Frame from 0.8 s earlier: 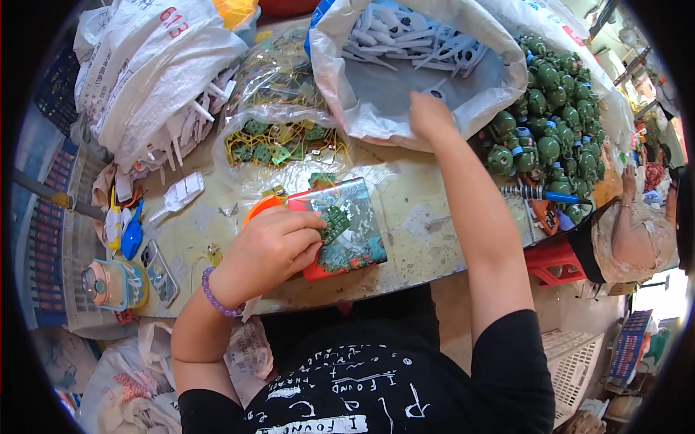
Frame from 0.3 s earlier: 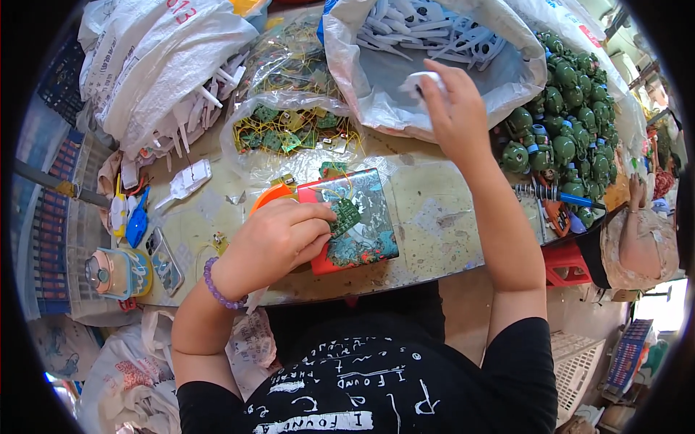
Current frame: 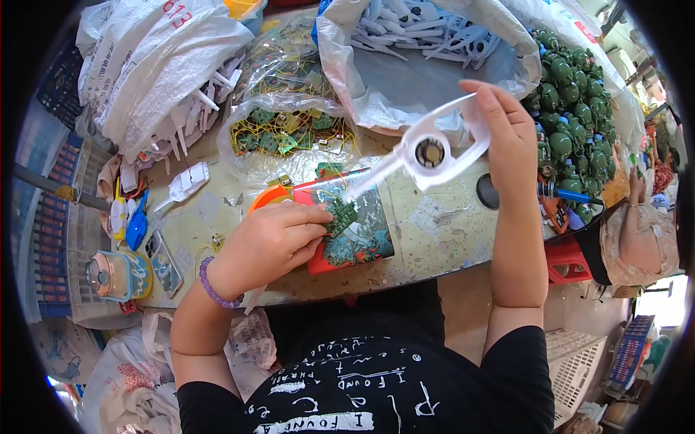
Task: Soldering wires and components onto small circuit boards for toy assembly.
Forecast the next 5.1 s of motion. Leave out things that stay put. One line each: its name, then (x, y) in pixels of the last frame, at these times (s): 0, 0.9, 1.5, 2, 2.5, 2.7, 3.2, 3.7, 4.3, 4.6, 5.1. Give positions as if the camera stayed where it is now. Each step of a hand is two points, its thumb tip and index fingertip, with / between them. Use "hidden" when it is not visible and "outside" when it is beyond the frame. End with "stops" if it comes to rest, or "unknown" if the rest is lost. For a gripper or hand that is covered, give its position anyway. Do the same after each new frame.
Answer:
white plastic toy shell with round speaker: (431, 152) (386, 239) (351, 238) (343, 243) (343, 243) (343, 243) (337, 228) (336, 226) (345, 226) (364, 210) (336, 218)
small green circuit board with yellow wires: (340, 216) (336, 212) (284, 199) (265, 197) hidden hidden hidden hidden hidden hidden hidden
left hand: (314, 242)/(318, 234) (328, 235)/(328, 196) (278, 226)/(270, 161) (273, 225)/(260, 173) (284, 211)/(282, 180) (281, 207)/(283, 188) (275, 205)/(273, 195) (288, 227)/(293, 217) (293, 234)/(287, 227) (274, 222)/(272, 216) (298, 233)/(299, 231)
right hand: (483, 89)/(462, 84) (375, 175)/(373, 176) (332, 164)/(302, 138) (303, 199)/(287, 184) (293, 200)/(284, 191) (302, 195)/(294, 182) (323, 262)/(327, 225) (311, 229)/(306, 213) (341, 251)/(346, 226) (373, 251)/(366, 233) (356, 225)/(346, 210)

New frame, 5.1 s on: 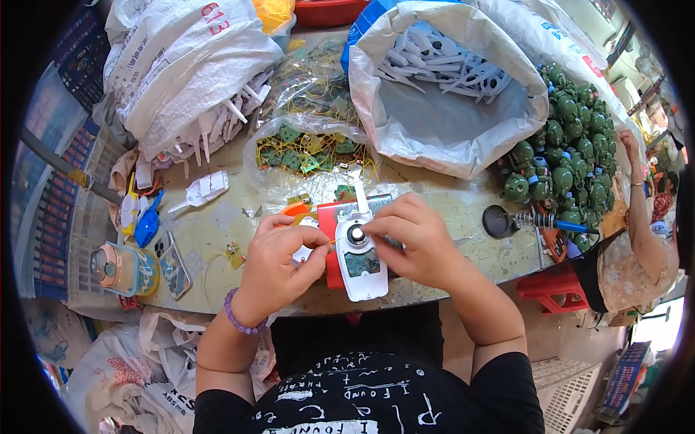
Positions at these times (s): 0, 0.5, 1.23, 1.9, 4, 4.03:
blue and black soldering iron: (556, 224) (556, 224) (556, 224) (559, 224) (435, 304) (436, 305)
left hand: (322, 249)/(322, 247) (322, 253)/(321, 250) (333, 266)/(337, 258) (317, 262)/(323, 256) (349, 255)/(349, 252) (349, 255)/(349, 252)
right hand: (375, 245)/(367, 231) (363, 276)/(366, 246) (358, 266)/(358, 257) (563, 228)/(563, 226) (433, 322)/(442, 314) (432, 322)/(441, 315)

